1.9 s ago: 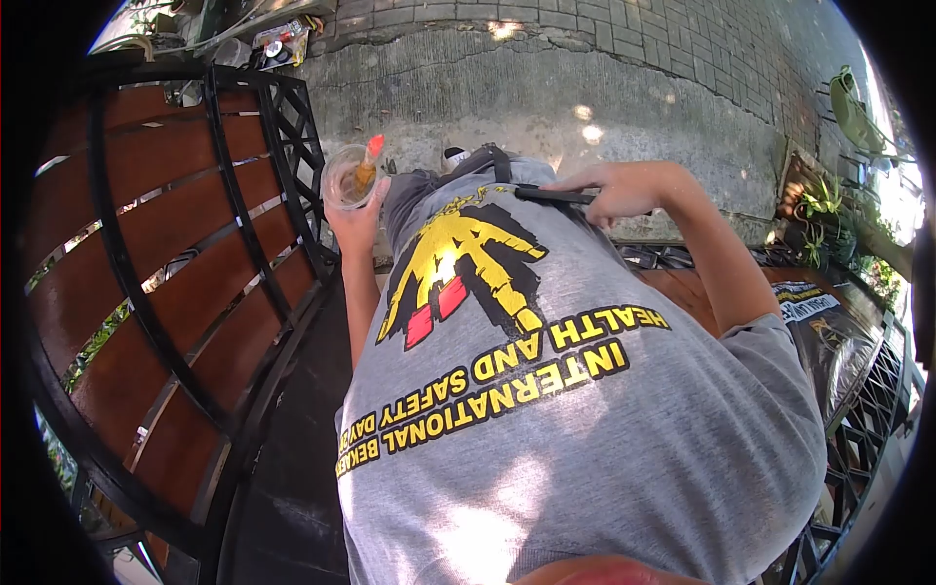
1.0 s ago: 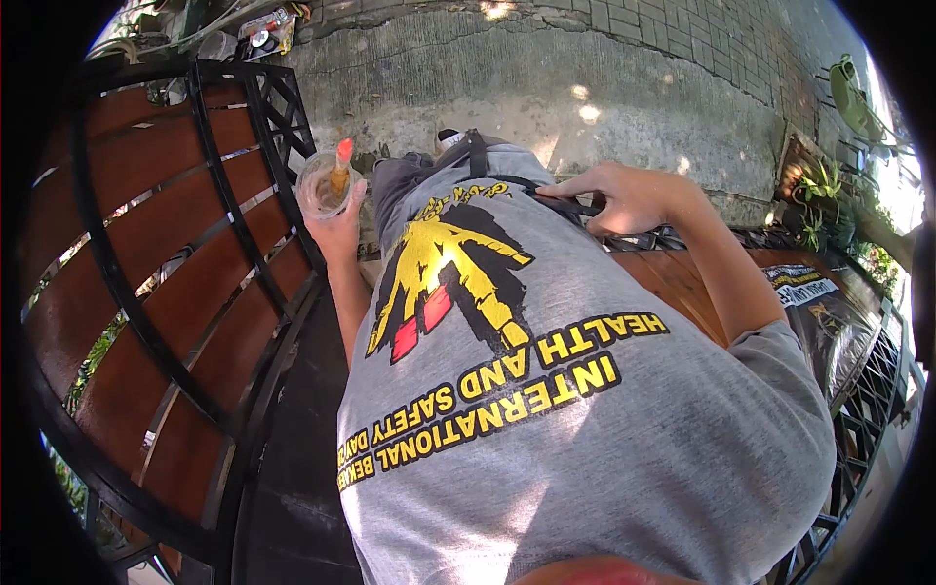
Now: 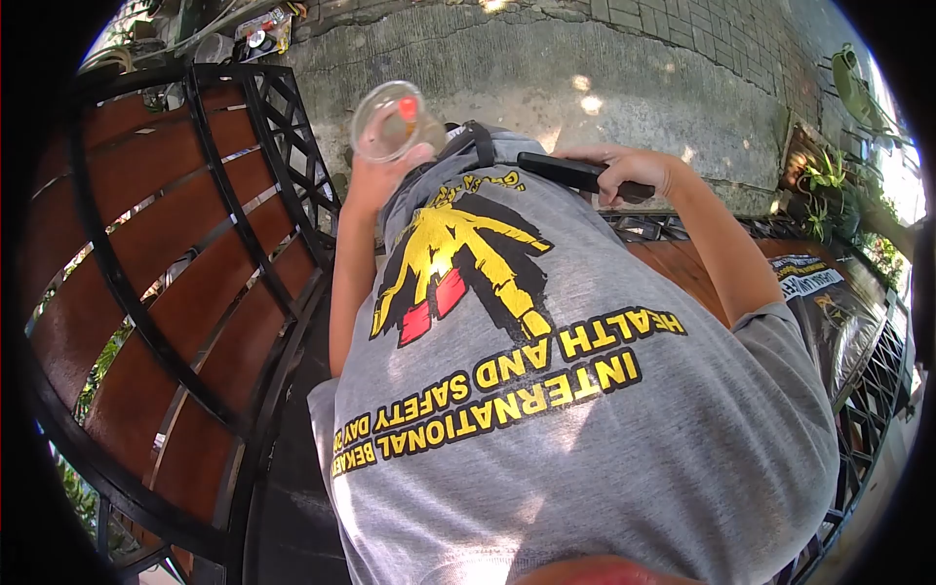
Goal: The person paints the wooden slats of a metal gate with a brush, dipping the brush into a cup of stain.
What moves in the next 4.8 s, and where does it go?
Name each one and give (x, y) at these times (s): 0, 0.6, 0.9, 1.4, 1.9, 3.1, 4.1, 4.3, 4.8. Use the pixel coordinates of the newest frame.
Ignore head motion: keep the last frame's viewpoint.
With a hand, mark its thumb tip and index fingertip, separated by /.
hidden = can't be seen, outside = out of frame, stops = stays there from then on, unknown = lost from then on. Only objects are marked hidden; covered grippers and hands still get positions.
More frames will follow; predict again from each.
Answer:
clear plastic cup: (389, 126) (466, 99) (470, 96) (485, 90) (483, 66) (525, 74) (484, 71) stops
wooden paintbrush with red tip: (401, 123) (485, 86) (501, 78) (492, 42) (492, 19) (531, 33) (482, 36) (480, 38) (488, 38)
black smartphone: (582, 175) (585, 170) (587, 167) (582, 156) (572, 173) (536, 176) (543, 182) (544, 183) (520, 176)
left hand: (430, 149)/(405, 110) (493, 132)/(485, 87) (500, 135)/(488, 86) (512, 114)/(505, 76) (511, 82)/(495, 47) (553, 98)/(539, 67) (506, 78)/(509, 65) (504, 79)/(504, 65) (505, 82)/(509, 71)
right hand: (607, 194)/(551, 165) (607, 194)/(554, 162) (583, 181)/(548, 160) (583, 162)/(549, 157) (564, 184)/(537, 174) (537, 195)/(573, 181) (488, 199)/(513, 143) (539, 207)/(535, 173) (509, 201)/(537, 176)

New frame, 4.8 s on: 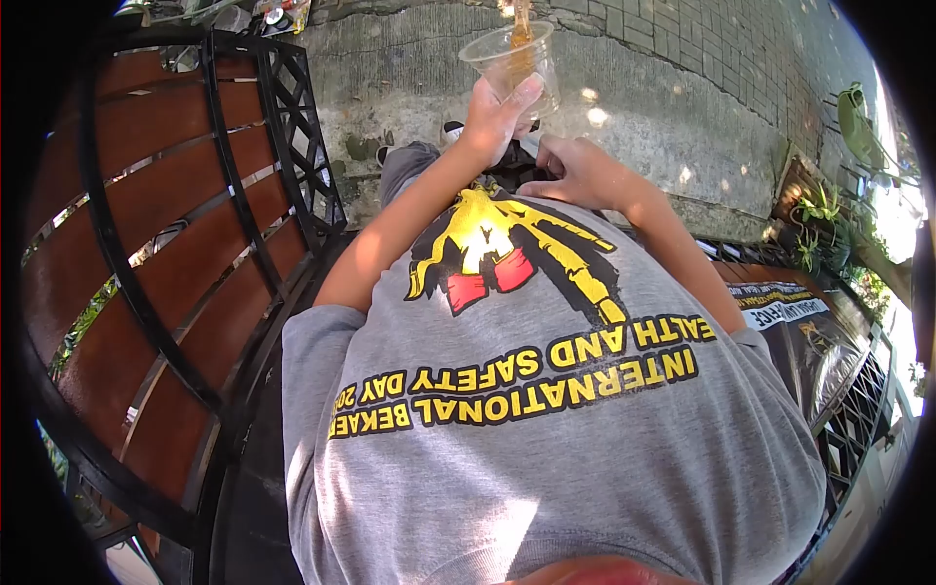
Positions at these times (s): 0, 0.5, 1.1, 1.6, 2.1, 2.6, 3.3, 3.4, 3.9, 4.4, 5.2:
clear plastic cup: (513, 70) (377, 99) (303, 205) (312, 206) (318, 216) (339, 219) (309, 209) (314, 207) (299, 166) (337, 194) (350, 153)
wooden paintbrush with red tip: (521, 35) (380, 57) (274, 186) (285, 187) (290, 196) (302, 201) (289, 189) (287, 187) (275, 159) (322, 186) (339, 151)
left hand: (532, 78)/(536, 69) (367, 101)/(407, 87) (295, 202)/(300, 181) (310, 200)/(314, 180) (315, 208)/(322, 191) (316, 218)/(326, 196) (304, 212)/(316, 190) (305, 207)/(313, 185) (326, 153)/(287, 157) (352, 189)/(321, 190) (364, 147)/(342, 151)
right hand: (521, 195)/(548, 175) (480, 149)/(483, 152) (485, 143)/(520, 136) (515, 152)/(506, 148) (520, 149)/(508, 136) (557, 166)/(522, 162) (574, 183)/(553, 171) (582, 154)/(556, 139) (367, 119)/(353, 103) (309, 194)/(305, 178) (364, 161)/(364, 157)

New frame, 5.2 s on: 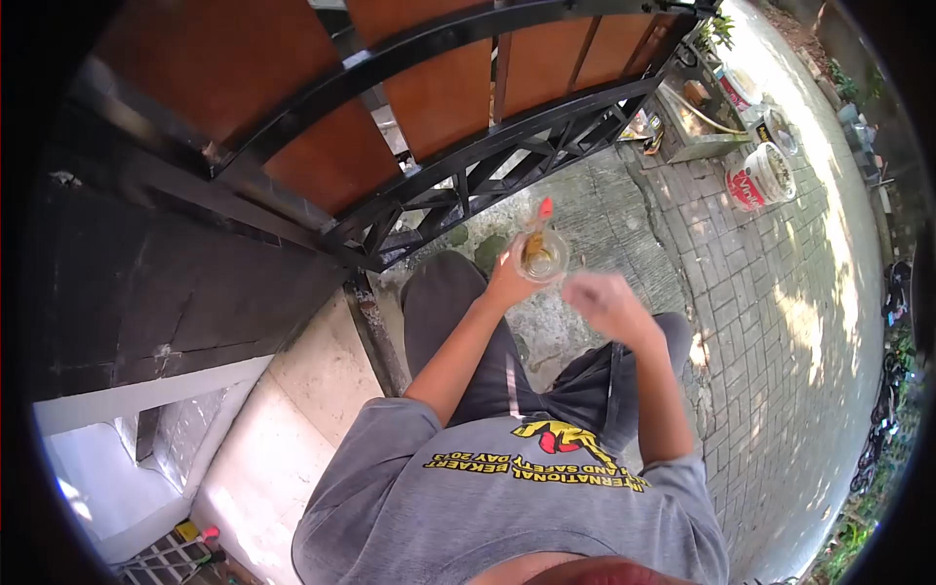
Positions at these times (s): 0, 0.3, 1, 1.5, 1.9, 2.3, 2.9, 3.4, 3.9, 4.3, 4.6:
clear plastic cup: (540, 257) (555, 270) (558, 273) (547, 267) (542, 291) (547, 294) (574, 324) (570, 308) (522, 278) (538, 275) (548, 261)
wooden paintbrush with red tip: (538, 235) (556, 248) (560, 254) (547, 247) (545, 267) (551, 273) (585, 309) (589, 321) (550, 312) (556, 302) (570, 292)
left hand: (560, 279)/(538, 241) (568, 294)/(554, 254) (567, 301)/(554, 255) (563, 295)/(548, 262) (547, 316)/(539, 264) (554, 317)/(544, 272) (577, 345)/(583, 302) (573, 322)/(571, 284) (535, 294)/(522, 253) (557, 306)/(542, 259) (563, 288)/(549, 245)
right hand: (570, 298)/(575, 296) (608, 484)/(597, 465) (566, 507)/(559, 469) (565, 513)/(559, 468) (594, 460)/(595, 427) (570, 290)/(582, 268) (594, 314)/(616, 296) (593, 333)/(602, 316) (557, 339)/(559, 318) (560, 319)/(560, 299) (572, 304)/(577, 292)

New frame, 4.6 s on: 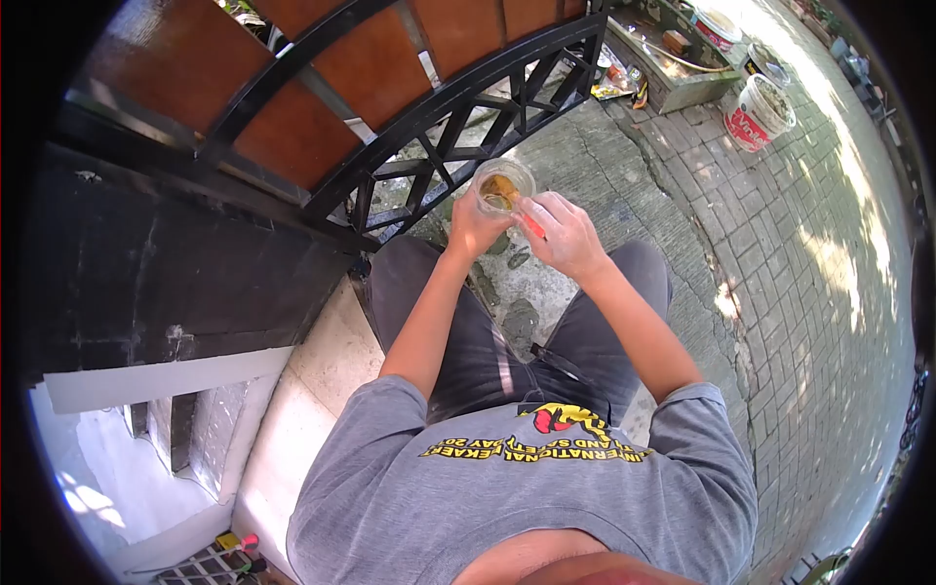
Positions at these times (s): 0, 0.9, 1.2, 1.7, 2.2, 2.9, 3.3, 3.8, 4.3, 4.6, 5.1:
clear plastic cup: (503, 190) (487, 203) (489, 200) (479, 199) (472, 189) (474, 179) (470, 181) (519, 171) (588, 125) (583, 101) (600, 109)
wooden paintbrush with red tip: (515, 205) (509, 206) (512, 205) (504, 205) (496, 195) (495, 190) (493, 188) (546, 191) (641, 153) (654, 139) (635, 126)
left hand: (524, 215)/(501, 176) (506, 215)/(486, 186) (508, 216)/(481, 179) (496, 215)/(467, 180) (488, 208)/(460, 178) (487, 188)/(462, 163) (492, 195)/(464, 168) (537, 199)/(520, 158) (592, 160)/(580, 115) (603, 137)/(584, 96) (597, 128)/(591, 90)
right hand: (522, 218)/(521, 202) (521, 205)/(518, 204) (520, 217)/(523, 205) (515, 220)/(516, 203) (510, 220)/(509, 201) (511, 206)/(512, 191) (514, 182)/(509, 187) (554, 200)/(558, 192) (652, 168)/(657, 160) (671, 160)/(667, 150) (645, 147)/(653, 132)

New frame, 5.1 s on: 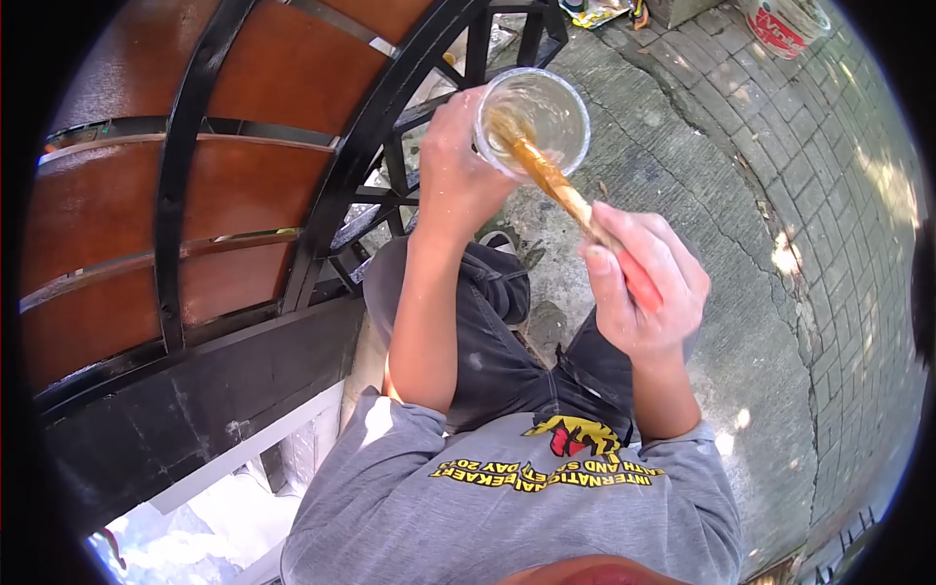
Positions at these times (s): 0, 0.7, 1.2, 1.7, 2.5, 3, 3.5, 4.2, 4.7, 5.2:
clear plastic cup: (531, 126) (397, 181) (425, 166) (621, 71) (711, 96) (517, 47) (359, 175) (418, 93) (403, 116) (393, 100)
wooden paintbrush with red tip: (567, 196) (488, 56) (624, 140) (747, 148) (758, 48) outside outside outside outside (339, 1)
left hand: (537, 158)/(505, 100) (447, 194)/(385, 174) (472, 165)/(399, 136) (653, 109)/(611, 53) (705, 119)/(700, 83) (543, 75)/(495, 45) (399, 172)/(351, 174) (460, 98)/(408, 89) (443, 116)/(389, 116) (437, 92)/(382, 98)
right hand: (591, 238)/(606, 200) (593, 41)/(534, 36) (717, 194)/(677, 154) (800, 258)/(785, 210) (842, 114)/(788, 49) outside outside outside outside outside

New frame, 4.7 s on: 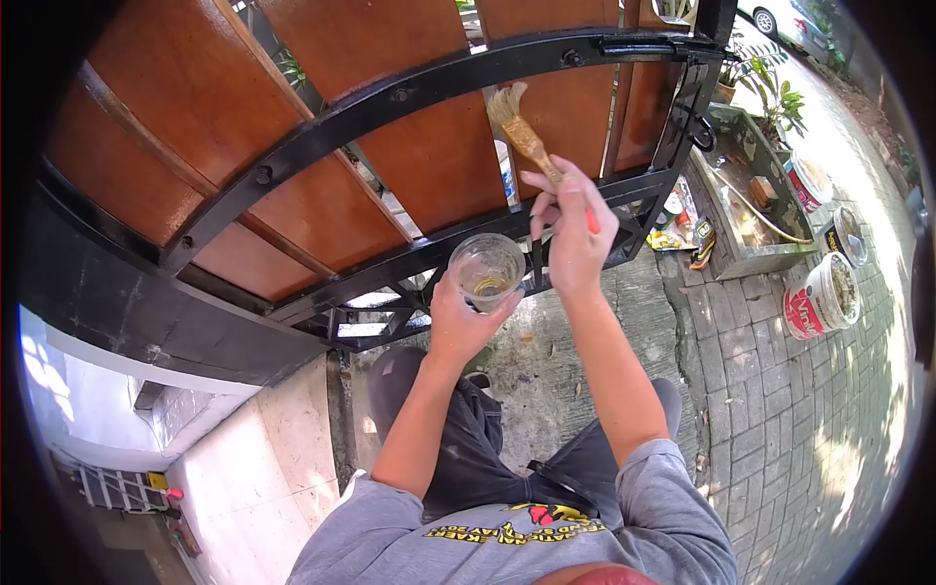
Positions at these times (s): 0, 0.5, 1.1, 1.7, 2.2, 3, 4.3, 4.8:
clear plastic cup: (487, 271) (490, 252) (477, 256) (489, 262) (466, 264) stops
wooden paintbrush with red tip: (538, 154) (529, 156) (565, 140) (617, 127) (638, 157) (564, 182) (548, 210) (549, 205)
left hand: (515, 295)/(477, 260) (525, 274)/(483, 242) (506, 284)/(460, 248) (517, 288)/(480, 253) (500, 285)/(459, 255) stops
right hand: (572, 177)/(551, 158) (574, 178)/(552, 157) (599, 185)/(568, 190) (643, 167)/(611, 172) (652, 193)/(624, 195) (583, 226)/(567, 241) (561, 233)/(552, 246) (561, 229)/(551, 250)

